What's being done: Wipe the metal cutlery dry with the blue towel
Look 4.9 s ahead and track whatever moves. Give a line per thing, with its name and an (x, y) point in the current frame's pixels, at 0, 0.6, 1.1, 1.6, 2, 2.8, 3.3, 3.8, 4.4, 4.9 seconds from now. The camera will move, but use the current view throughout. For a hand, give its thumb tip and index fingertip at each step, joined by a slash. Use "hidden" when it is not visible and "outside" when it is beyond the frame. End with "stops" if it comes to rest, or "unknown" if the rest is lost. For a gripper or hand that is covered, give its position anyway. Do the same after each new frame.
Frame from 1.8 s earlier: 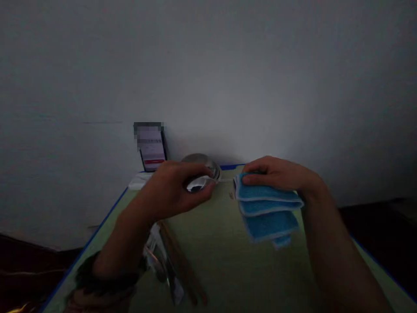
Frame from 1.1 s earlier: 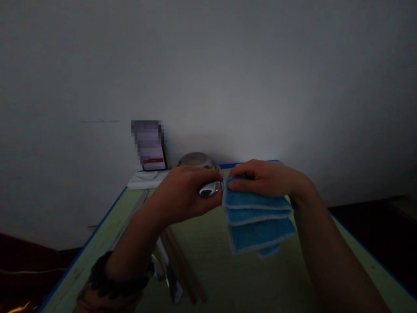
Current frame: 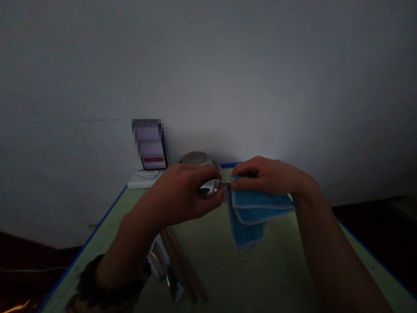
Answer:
blue towel: (255, 209) (255, 212) (255, 213) (250, 210) (241, 186) (249, 198) (244, 193) (249, 195) (244, 189) (246, 191)
metal spoon: (225, 184) (223, 186) (223, 186) (222, 184) (215, 178) (219, 177) stops
left hand: (221, 192)/(219, 187) (223, 194)/(221, 189) (223, 194)/(221, 189) (219, 190)/(216, 185) (212, 183)/(207, 179) (212, 182)/(206, 178) (211, 182)/(205, 179) (209, 182)/(204, 179) stops
right hand: (231, 186)/(232, 193) (228, 188)/(234, 195) (227, 189)/(234, 196) (227, 188)/(231, 194) (235, 171)/(229, 179) (234, 180)/(234, 186) (236, 188)/(231, 185) (240, 177)/(242, 185) (237, 169)/(236, 176) (238, 179)/(236, 178)

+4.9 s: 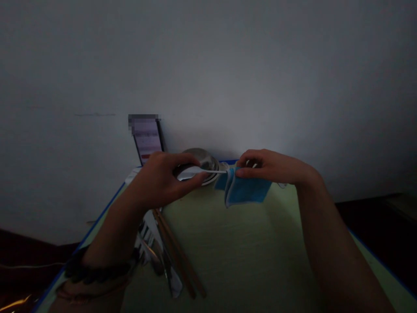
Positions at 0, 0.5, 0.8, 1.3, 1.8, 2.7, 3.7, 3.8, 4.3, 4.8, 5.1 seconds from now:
blue towel: (245, 187) (259, 194) (256, 194) (252, 203) (254, 205) (259, 200) (259, 199) (257, 198) (246, 206) (255, 196) (245, 201)
metal spoon: (220, 172) (222, 172) (221, 172) (218, 180) (217, 182) (225, 176) (217, 177) (215, 176) (203, 181) (204, 163) (215, 169)
left hand: (205, 176)/(199, 172) (206, 177)/(199, 173) (207, 178)/(203, 175) (220, 188)/(217, 181) (224, 191)/(220, 185) (215, 190)/(212, 179) (204, 172)/(193, 191) (203, 162)/(189, 192) (200, 166)/(187, 193) (181, 140)/(182, 150) (220, 173)/(215, 163)
right hand: (237, 174)/(235, 174) (240, 176)/(244, 188) (235, 177)/(240, 187) (227, 186)/(234, 195) (221, 182)/(231, 194) (230, 180)/(240, 189) (232, 183)/(240, 190) (231, 183)/(239, 189) (228, 198)/(230, 198) (236, 179)/(240, 185) (227, 183)/(232, 190)

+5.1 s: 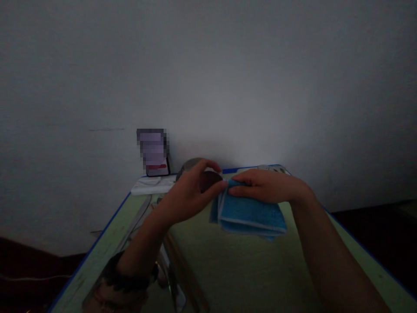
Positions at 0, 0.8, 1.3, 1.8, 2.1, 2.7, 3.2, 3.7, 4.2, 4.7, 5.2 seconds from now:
blue towel: (249, 211) (239, 206) (242, 192) (232, 146) (222, 170) (228, 174) (233, 175) (229, 171) (235, 169) (242, 174) (239, 179)
metal spoon: (220, 180) (186, 156) (175, 149) (209, 176) (212, 188) (214, 190) (215, 190) (216, 189) (219, 186) (214, 184) (212, 185)
left hand: (224, 184)/(219, 174) (166, 141)/(177, 135) (185, 147)/(196, 151) (210, 181)/(208, 199) (210, 191)/(206, 207) (212, 197)/(203, 211) (212, 199)/(206, 212) (213, 198)/(207, 212) (217, 197)/(206, 211) (200, 192)/(198, 201) (201, 191)/(201, 198)
right hand: (232, 193)/(236, 200) (228, 187)/(229, 194) (236, 172)/(238, 180) (238, 149)/(228, 143) (229, 165)/(222, 164) (228, 184)/(225, 162) (234, 177)/(226, 168) (229, 180)/(225, 165) (233, 177)/(227, 162) (240, 179)/(237, 171) (237, 186)/(234, 176)

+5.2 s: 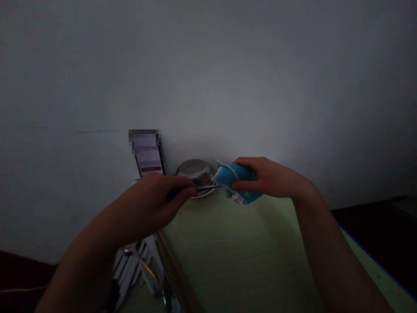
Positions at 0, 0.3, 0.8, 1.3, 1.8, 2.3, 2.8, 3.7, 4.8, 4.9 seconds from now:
blue towel: (236, 179) (234, 180) (232, 185) (240, 183) (244, 176) (248, 148) (238, 156) (235, 153) (242, 162) (238, 165)
metal spoon: (207, 187) (206, 188) (207, 192) (208, 187) (210, 183) (213, 175) (212, 161) (188, 170) (190, 150) (192, 152)
right hand: (233, 187)/(230, 176) (231, 189)/(231, 180) (229, 194)/(230, 187) (234, 189)/(237, 185) (234, 176)/(237, 174) (245, 143)/(241, 147) (236, 152)/(232, 139) (244, 147)/(243, 141) (244, 151)/(229, 146) (246, 150)/(230, 145)

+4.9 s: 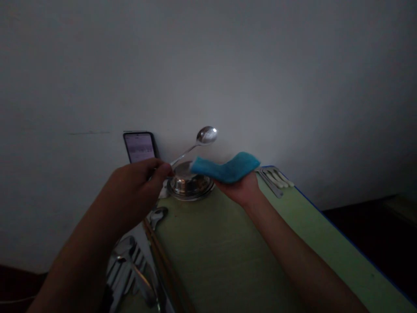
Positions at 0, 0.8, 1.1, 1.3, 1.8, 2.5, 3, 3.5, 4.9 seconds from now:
blue towel: (228, 168) (223, 158) (231, 155) (232, 155) (232, 155) (218, 163) (205, 162) hidden (229, 156)
metal spoon: (182, 156) (217, 181) (220, 180) (221, 181) (220, 182) (215, 181) (220, 166) (216, 169) (217, 178)
left hand: (170, 168)/(171, 178) (199, 205)/(194, 219) (192, 215)/(191, 217) (191, 228)/(195, 217) (201, 212)/(193, 223) (211, 197)/(204, 209) (210, 189)/(203, 200) (207, 190)/(196, 202) (201, 204)/(194, 216)
right hand: (235, 153)/(220, 148) (238, 149)/(230, 151) (243, 148)/(235, 152) (242, 149)/(236, 153) (242, 150)/(237, 149) (232, 155)/(222, 161) (215, 162)/(210, 178) unknown

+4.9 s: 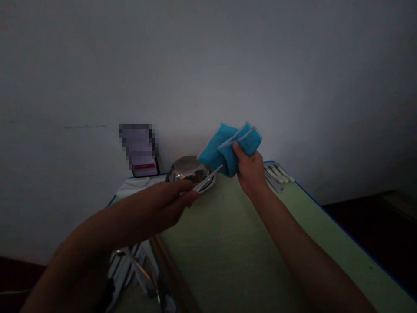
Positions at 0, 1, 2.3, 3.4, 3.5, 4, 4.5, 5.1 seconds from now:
blue towel: (228, 149) (213, 175) (227, 154) (225, 141) (224, 143) (219, 146) (219, 140) (223, 144)
metal spoon: (216, 171) hidden (214, 170) (207, 154) (206, 154) (201, 163) (202, 164) (194, 151)
right hand: (235, 142)/(233, 143) (215, 164)/(214, 167) (236, 145)/(228, 146) (233, 137)/(229, 135) (232, 138)/(229, 134) (223, 142)/(220, 141) (232, 137)/(230, 128) (246, 131)/(227, 127)

